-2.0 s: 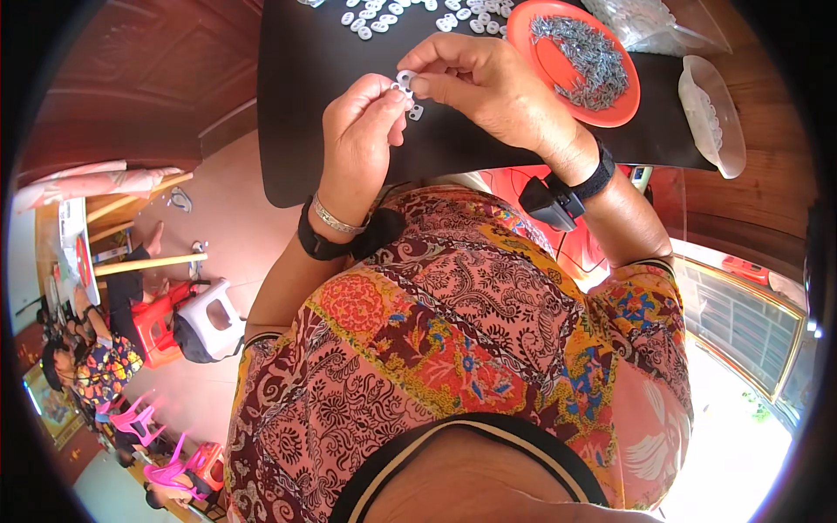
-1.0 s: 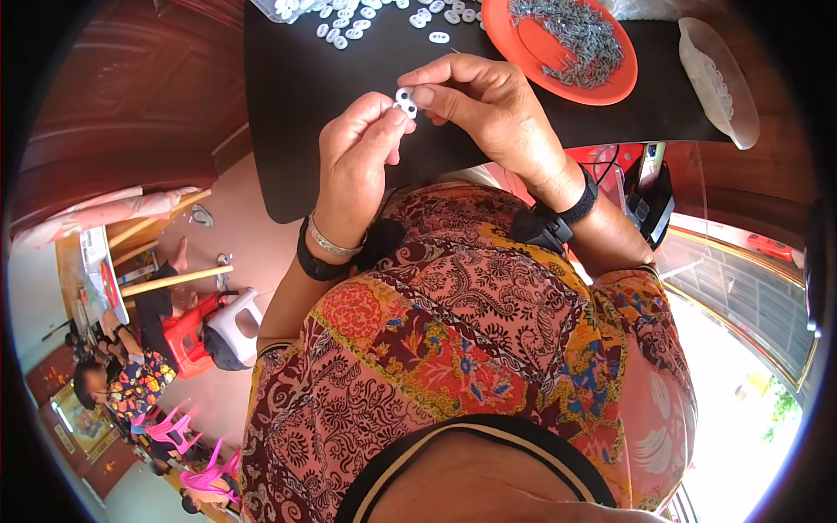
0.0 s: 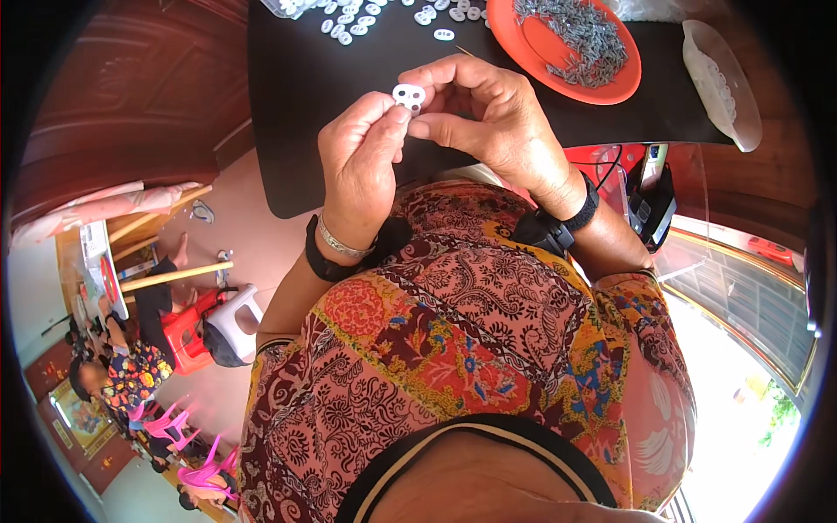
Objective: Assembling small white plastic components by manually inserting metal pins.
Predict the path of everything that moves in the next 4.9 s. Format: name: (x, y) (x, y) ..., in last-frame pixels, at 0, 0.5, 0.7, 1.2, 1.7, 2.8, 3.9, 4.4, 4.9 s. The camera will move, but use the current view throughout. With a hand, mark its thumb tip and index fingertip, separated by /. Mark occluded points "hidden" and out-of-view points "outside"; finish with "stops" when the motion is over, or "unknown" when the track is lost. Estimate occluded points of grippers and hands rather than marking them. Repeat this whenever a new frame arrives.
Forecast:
white oval plastic shell: (409, 94) (412, 106) (413, 107) (421, 117) (408, 124) hidden hidden hidden hidden
white two-hole plastic insert: (411, 109) (413, 119) (414, 119) (420, 125) hidden hidden hidden hidden hidden
white two-hole plastic insert: (392, 115) (392, 115) (392, 115) (392, 115) (392, 115) (392, 115) (425, 116) (405, 103) (406, 109)
left hand: (401, 109)/(410, 123) (402, 101)/(418, 122) (398, 103)/(415, 124) (401, 113)/(412, 139) (387, 116)/(389, 156) (344, 115)/(367, 135) (363, 114)/(382, 135) (402, 104)/(416, 120) (400, 109)/(410, 126)
right hand: (419, 122)/(402, 87) (418, 135)/(401, 100) (412, 134)/(404, 97) (419, 141)/(410, 105) (405, 142)/(398, 117) (453, 86)/(434, 72) (434, 113)/(435, 101) (421, 101)/(420, 92) (530, 20)/(527, 9)

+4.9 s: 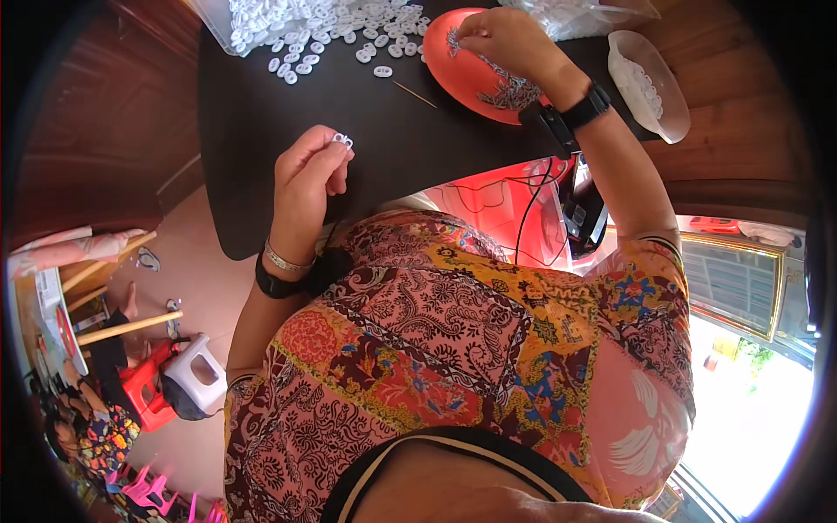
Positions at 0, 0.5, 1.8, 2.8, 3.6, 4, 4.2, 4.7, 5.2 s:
white two-hole plastic insert: (343, 140) (334, 140) (331, 118) (311, 117) (318, 141) (322, 144) (320, 142) (314, 133) (331, 138)
small metal spring pin: hidden hidden (340, 109) (320, 104) (323, 129) (327, 130) (325, 130) (317, 120) (334, 126)
white oval plastic shell: (303, 68) (303, 68) (303, 68) (303, 68) (303, 68) (334, 63) (333, 76) (315, 99) (327, 113)
left hand: (337, 141)/(347, 158) (329, 143)/(341, 160) (331, 119)/(345, 140) (309, 121)/(334, 131) (318, 142)/(329, 159) (321, 145)/(332, 160) (318, 143)/(330, 159) (308, 131)/(323, 149) (324, 137)/(333, 159)
right hand: (461, 43)/(459, 33) (457, 45)/(460, 43) (345, 95)/(341, 108) (348, 101)/(345, 102) (336, 45)/(340, 42) (347, 54)/(349, 47) (349, 67)/(347, 57) (345, 88)/(328, 89) (348, 112)/(332, 106)

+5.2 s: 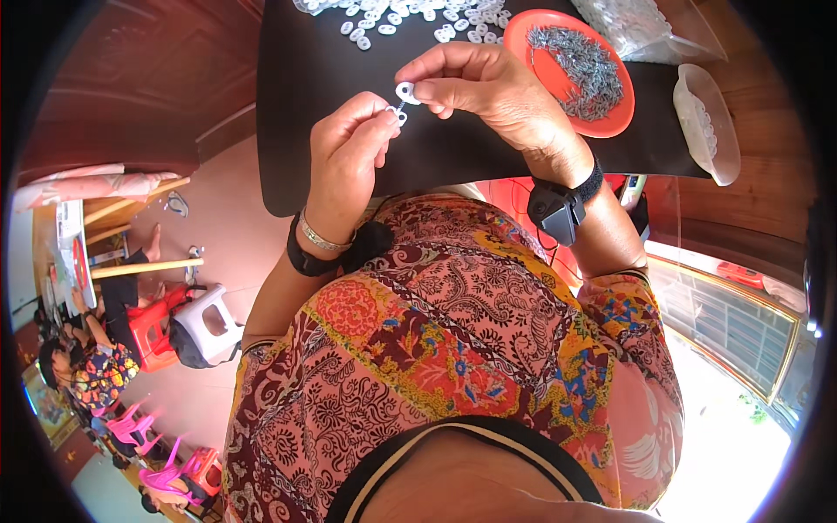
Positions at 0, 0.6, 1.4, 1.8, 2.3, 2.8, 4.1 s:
white two-hole plastic insert: (398, 115) (403, 120) (411, 123) (412, 121) (417, 126) (415, 127) hidden
white oval plastic shell: (408, 92) (408, 102) (422, 111) (427, 108) (433, 111) (444, 112) hidden
left hand: (390, 113)/(394, 136) (395, 116)/(398, 138) (398, 107)/(409, 130) (397, 106)/(410, 129) (400, 112)/(412, 133) (398, 112)/(411, 127) (384, 128)/(397, 152)
right hand: (418, 94)/(403, 85) (418, 100)/(406, 93) (413, 135)/(405, 109) (410, 137)/(409, 100) (414, 140)/(411, 102) (411, 145)/(407, 100) (505, 44)/(499, 25)

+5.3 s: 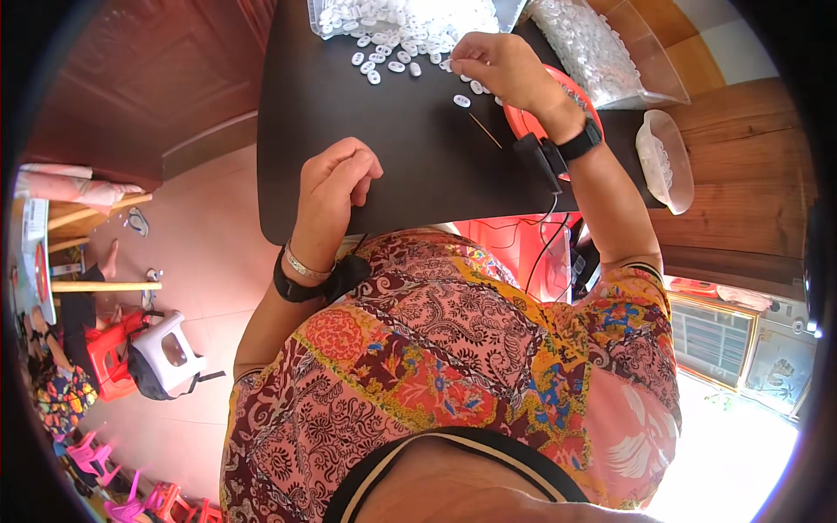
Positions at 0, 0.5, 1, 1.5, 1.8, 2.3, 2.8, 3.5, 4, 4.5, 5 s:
white two-hole plastic insert: hidden (412, 140) (398, 137) (398, 150) (395, 152) (395, 171) (402, 179) (408, 177) (391, 171) (383, 163) (391, 147)
left hand: (364, 153)/(376, 174) (399, 133)/(406, 150) (398, 141)/(397, 159) (389, 143)/(397, 166) (393, 148)/(391, 162) (396, 174)/(388, 186) (395, 163)/(398, 184) (405, 183)/(403, 198) (387, 171)/(397, 187) (378, 161)/(394, 177) (384, 146)/(398, 164)
right hand: (455, 68)/(458, 63) (425, 141)/(413, 129) (410, 153)/(408, 139) (410, 156)/(410, 154) (410, 162)/(405, 151) (414, 175)/(414, 171) (414, 181)/(415, 167) (425, 184)/(430, 180) (531, 124)/(529, 119) (531, 133)/(533, 128) (543, 93)/(544, 88)

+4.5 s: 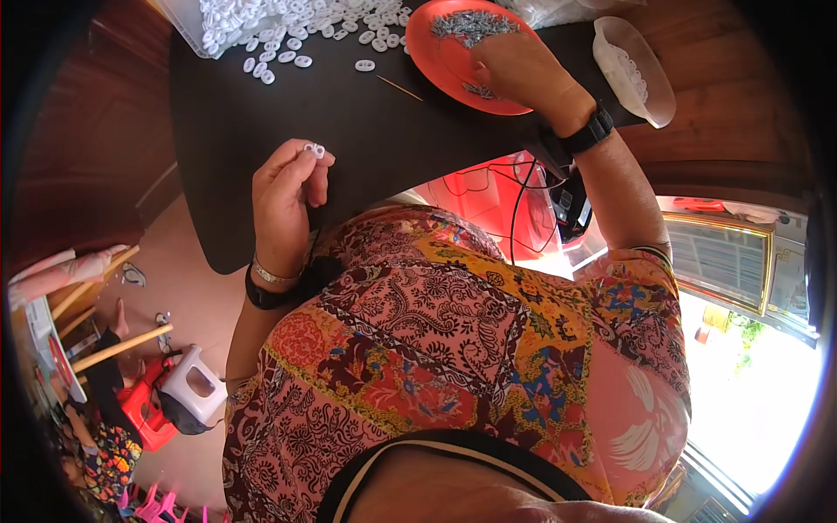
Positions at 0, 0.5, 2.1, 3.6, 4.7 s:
white two-hole plastic insert: (314, 150) (315, 131) (310, 131) (296, 135) (322, 167)
small metal spring pin: hidden hidden hidden (306, 128) (324, 157)
left hand: (306, 151)/(331, 161) (306, 134)/(329, 147) (302, 132)/(321, 152) (296, 138)/(315, 152) (319, 171)/(322, 178)
right hand: (484, 69)/(484, 63) (480, 21)/(480, 17) unknown

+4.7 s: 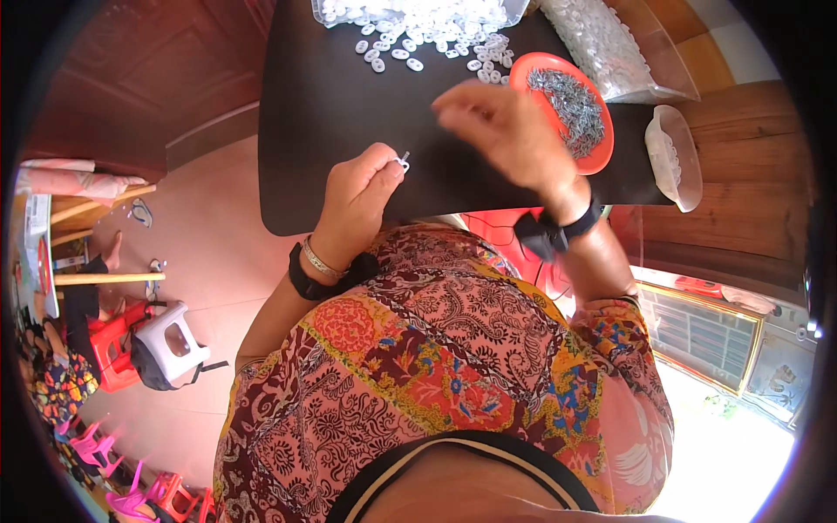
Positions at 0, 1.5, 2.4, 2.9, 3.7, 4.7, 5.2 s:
white two-hole plastic insert: (400, 165) (394, 132) (397, 138) (396, 140) stops
small metal spring pin: (405, 156) (397, 122) (400, 127) (401, 129) (399, 134) hidden hidden
left hand: (399, 167)/(395, 174) (384, 131)/(393, 147) (395, 141)/(389, 162) (393, 142)/(388, 163) (391, 148)/(385, 165) (390, 142)/(391, 158) (392, 140)/(392, 156)
right hand: (449, 119)/(446, 112) (417, 115)/(398, 101) (426, 117)/(411, 103) (422, 122)/(410, 109) (421, 125)/(407, 116) (403, 154)/(401, 123) (405, 154)/(403, 126)

